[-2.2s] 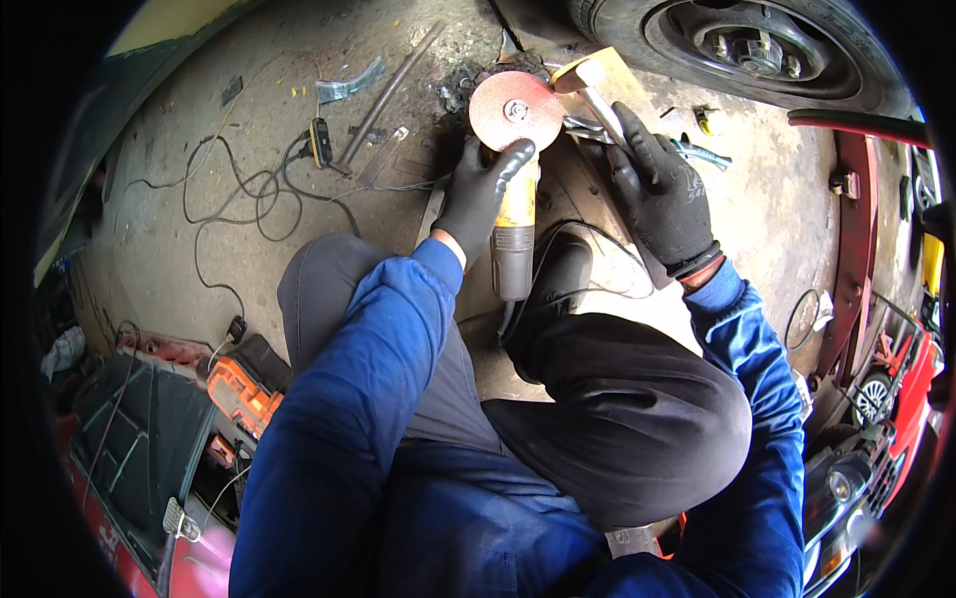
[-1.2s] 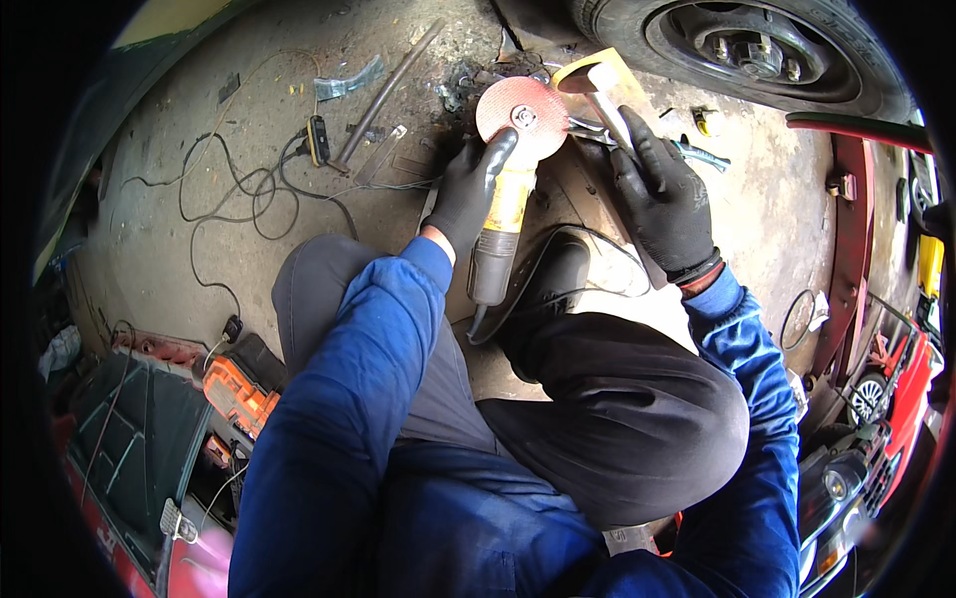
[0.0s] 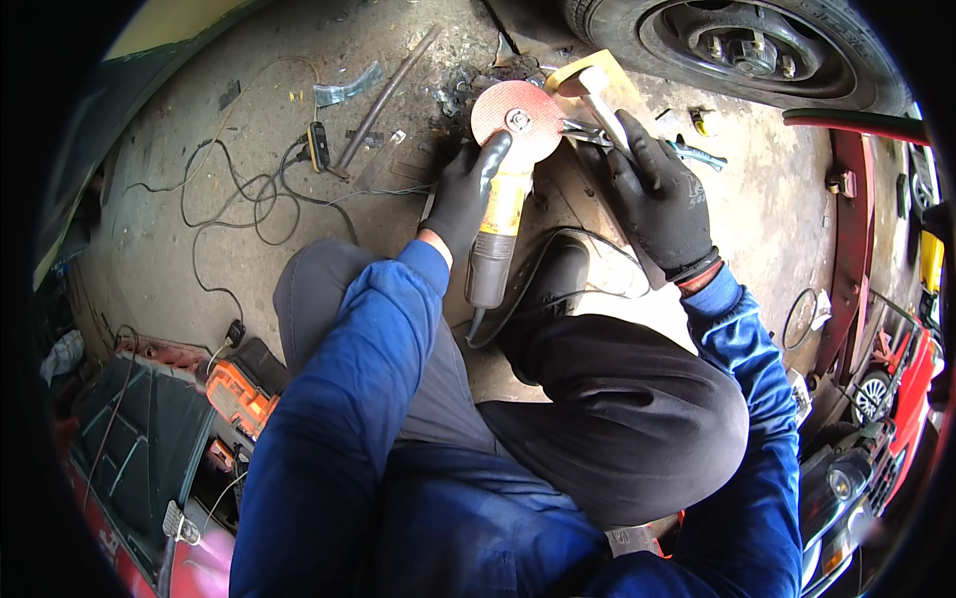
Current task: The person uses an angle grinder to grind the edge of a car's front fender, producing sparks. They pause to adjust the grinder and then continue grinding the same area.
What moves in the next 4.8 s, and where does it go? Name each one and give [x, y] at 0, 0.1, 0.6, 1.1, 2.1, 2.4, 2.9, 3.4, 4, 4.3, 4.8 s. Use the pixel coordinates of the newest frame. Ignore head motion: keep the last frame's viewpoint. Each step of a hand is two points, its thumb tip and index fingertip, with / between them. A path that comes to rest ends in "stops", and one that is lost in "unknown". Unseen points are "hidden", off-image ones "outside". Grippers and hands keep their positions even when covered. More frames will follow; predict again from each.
metal hammer: [605, 118] [603, 120] [602, 121] [605, 119] [610, 116] [613, 114] [606, 118] [607, 119] [621, 146] [657, 180] [620, 133]
steel locking pliers: [593, 135] [593, 135] [593, 135] [593, 135] [593, 135] [593, 135] [593, 135] [593, 135] [631, 142] [670, 171] hidden
left hand: [503, 135]/[515, 146] [503, 135]/[516, 147] [500, 132]/[516, 148] [500, 133]/[514, 148] [496, 133]/[513, 148] [496, 138]/[514, 147] [501, 143]/[511, 143] [488, 135]/[506, 145] [470, 132]/[500, 149] [483, 133]/[505, 151] [488, 133]/[508, 151]
right hand: [612, 164]/[619, 116] [611, 164]/[618, 116] [612, 163]/[619, 116] [612, 163]/[621, 117] [610, 160]/[618, 116] [615, 158]/[625, 114] [607, 162]/[618, 116] [612, 160]/[621, 118] [621, 175]/[643, 137] [657, 209]/[675, 171] [628, 173]/[632, 128]

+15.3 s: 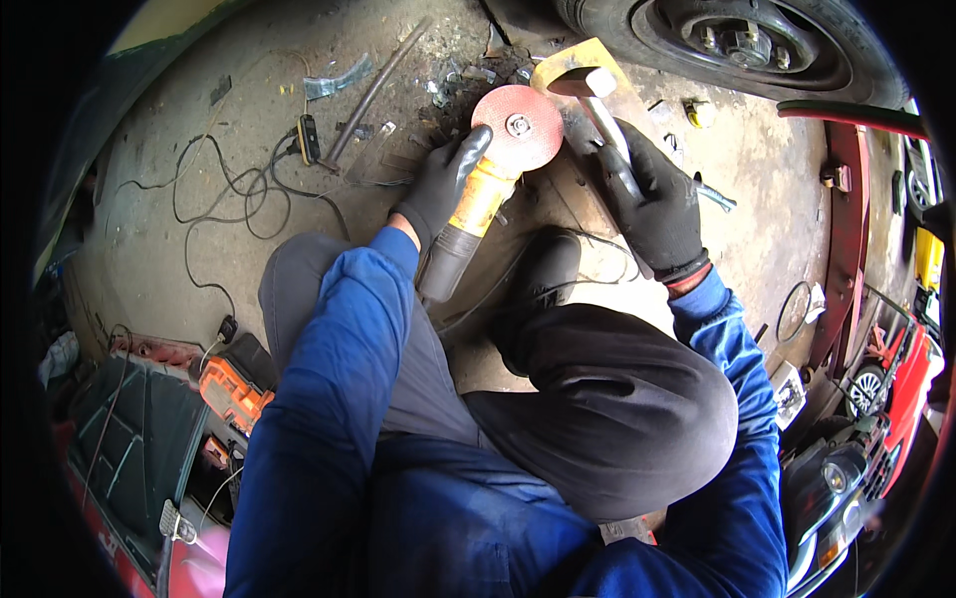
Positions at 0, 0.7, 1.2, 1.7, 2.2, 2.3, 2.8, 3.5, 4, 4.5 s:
right hand: [601, 157]/[610, 124] [618, 147]/[622, 123] [601, 154]/[610, 124] [599, 153]/[610, 122] [604, 150]/[614, 120] [609, 147]/[618, 120] [615, 148]/[620, 122] [599, 152]/[607, 124] [600, 150]/[610, 122] [613, 152]/[619, 123]

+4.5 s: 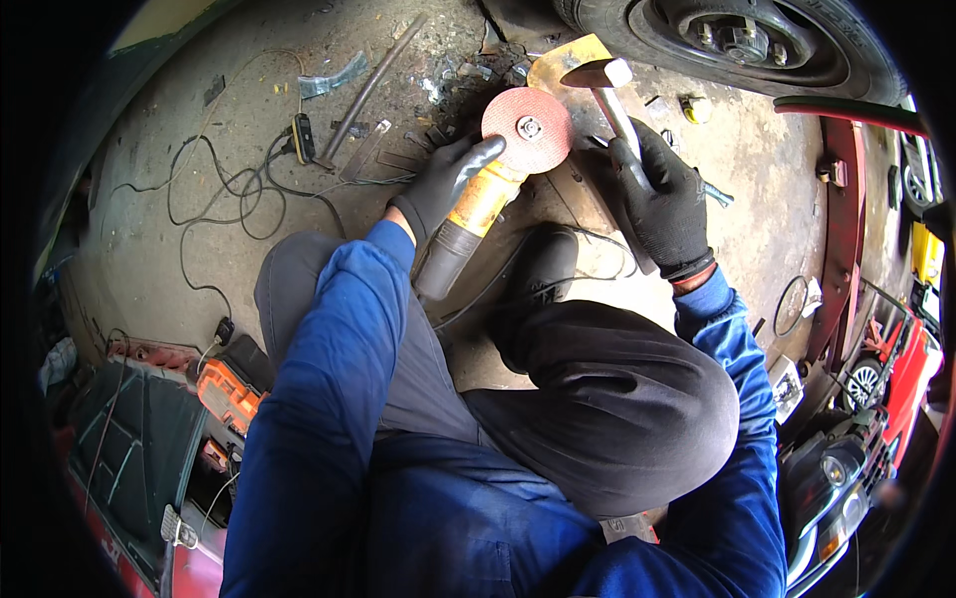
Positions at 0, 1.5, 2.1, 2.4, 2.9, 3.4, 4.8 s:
metal hammer: [615, 114] [598, 125] [618, 117] [623, 118] [602, 125] stops

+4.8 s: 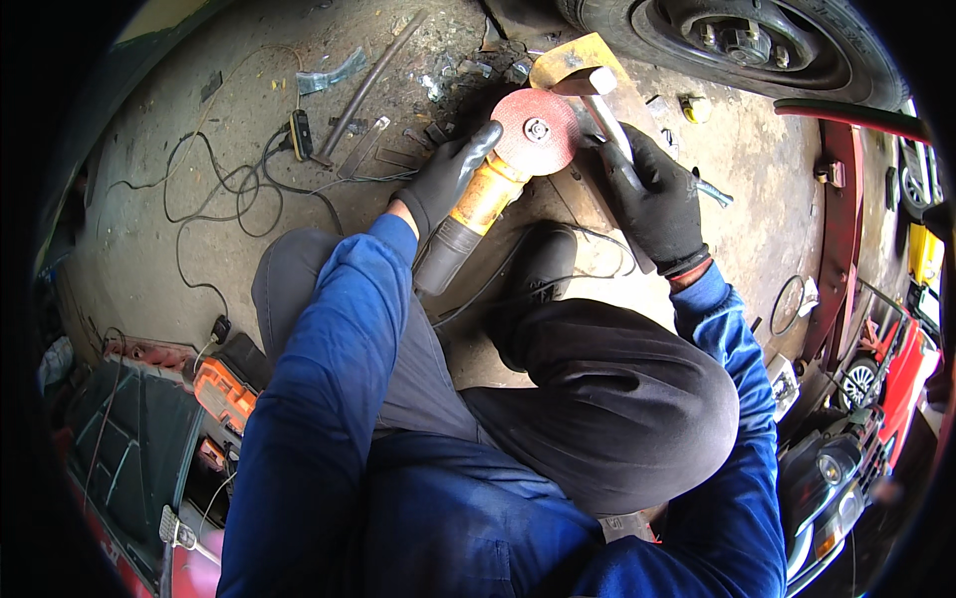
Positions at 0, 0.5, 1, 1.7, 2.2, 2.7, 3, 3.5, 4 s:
yellow angle grinder with red disc: [488, 191] [488, 192] [486, 194] [434, 169] [603, 210] hidden hidden [813, 159] [715, 74]
metal hammer: [606, 121] [603, 121] [616, 116] [679, 140] hidden hidden hidden hidden hidden
left hand: [495, 124]/[518, 151] [494, 124]/[515, 150] [490, 125]/[512, 143] [369, 96]/[464, 93] outside/[670, 36] unknown
right hand: [604, 155]/[608, 128] [604, 155]/[609, 130] [615, 150]/[623, 126] [642, 167]/[658, 117] [536, 267]/[525, 222] unknown

